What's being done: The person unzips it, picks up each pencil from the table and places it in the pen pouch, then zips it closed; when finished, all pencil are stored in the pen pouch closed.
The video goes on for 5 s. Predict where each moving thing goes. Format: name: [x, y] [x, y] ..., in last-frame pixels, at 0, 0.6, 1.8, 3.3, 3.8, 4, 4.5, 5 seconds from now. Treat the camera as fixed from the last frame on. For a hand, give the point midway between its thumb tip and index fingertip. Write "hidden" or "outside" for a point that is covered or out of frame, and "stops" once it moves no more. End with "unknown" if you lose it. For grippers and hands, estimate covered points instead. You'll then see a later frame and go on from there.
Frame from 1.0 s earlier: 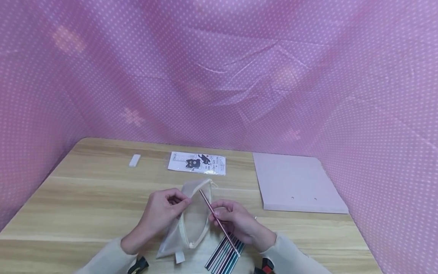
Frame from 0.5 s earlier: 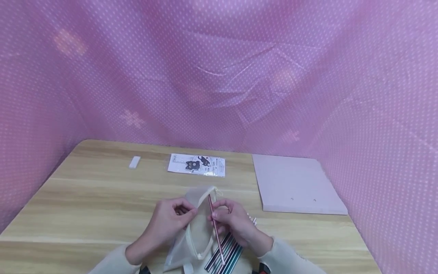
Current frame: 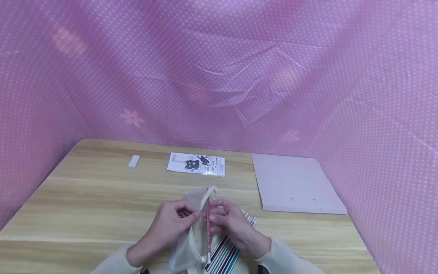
translucent mesh pen pouch: [194, 232] [194, 228] [194, 220] [189, 210] stops
red striped pencil: [209, 230] [204, 222] [194, 219] [183, 201] [182, 203] hidden hidden hidden
left hand: [197, 215] [193, 209] [188, 202] [180, 190] stops
right hand: [204, 210] [201, 205] [210, 197] [224, 203] [218, 227] [218, 232] [224, 235] [223, 236]

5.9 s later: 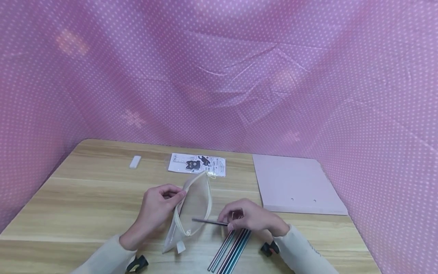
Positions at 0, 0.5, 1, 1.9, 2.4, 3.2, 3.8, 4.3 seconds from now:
translucent mesh pen pouch: [189, 211] [189, 211] [193, 216] [195, 223] [192, 223] [198, 226] [196, 220] [195, 214]
black striped pencil: [220, 223] [222, 213] [219, 218] [212, 216] [206, 218] [202, 223] hidden hidden
right hand: [221, 225] [218, 212] [213, 215] [206, 205] [201, 204] [199, 207] [201, 208] [216, 195]

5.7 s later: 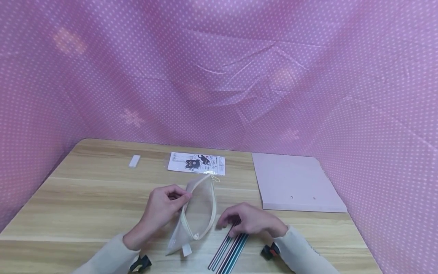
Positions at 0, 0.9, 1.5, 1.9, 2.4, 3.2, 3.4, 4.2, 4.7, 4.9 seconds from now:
red striped pencil: [226, 241] [226, 240] [227, 241] [227, 241] [225, 235] [230, 222] [229, 213] [223, 220] [222, 212] [219, 211]
right hand: [221, 231] [226, 232] [227, 234] [227, 234] [225, 231] [231, 222] [228, 214] [217, 216] [215, 204] [212, 202]

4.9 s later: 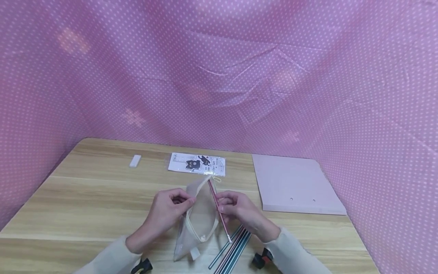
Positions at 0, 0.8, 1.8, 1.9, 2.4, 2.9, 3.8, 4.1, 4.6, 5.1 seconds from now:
red striped pencil: [220, 212] [211, 213] [203, 216] [203, 216] [199, 215] [190, 207] [190, 210] stops
left hand: [191, 201] [194, 203] [196, 204] [195, 203] [193, 200] [186, 193] [187, 194] stops
right hand: [213, 203] [205, 200] [200, 205] [200, 206] [204, 205] [223, 192] [229, 216] [230, 230] [237, 236] [235, 232]

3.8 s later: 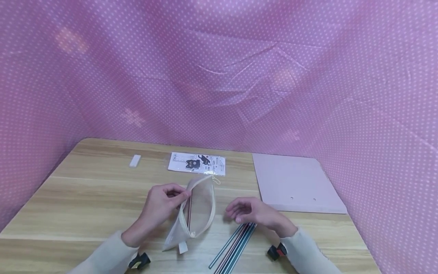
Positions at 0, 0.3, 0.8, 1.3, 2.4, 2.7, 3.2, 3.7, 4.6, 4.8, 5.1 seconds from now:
dark striped pencil: [229, 241] [229, 241] [229, 241] [231, 239] [232, 232] [232, 231] [233, 227] [226, 215] [220, 208] [217, 205] [212, 206]
right hand: [228, 215] [229, 229] [237, 236] [235, 232] [233, 228] [233, 228] [236, 227] [229, 221] [218, 209] [214, 206] [209, 206]

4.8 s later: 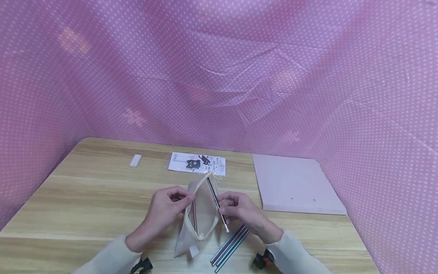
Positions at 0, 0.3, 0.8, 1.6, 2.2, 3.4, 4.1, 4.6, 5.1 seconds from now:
dark striped pencil: [218, 205] [213, 206] [206, 211] [195, 209] [192, 206] stops
right hand: [215, 206] [209, 205] [208, 205] [210, 204] [225, 194] [234, 230] stops

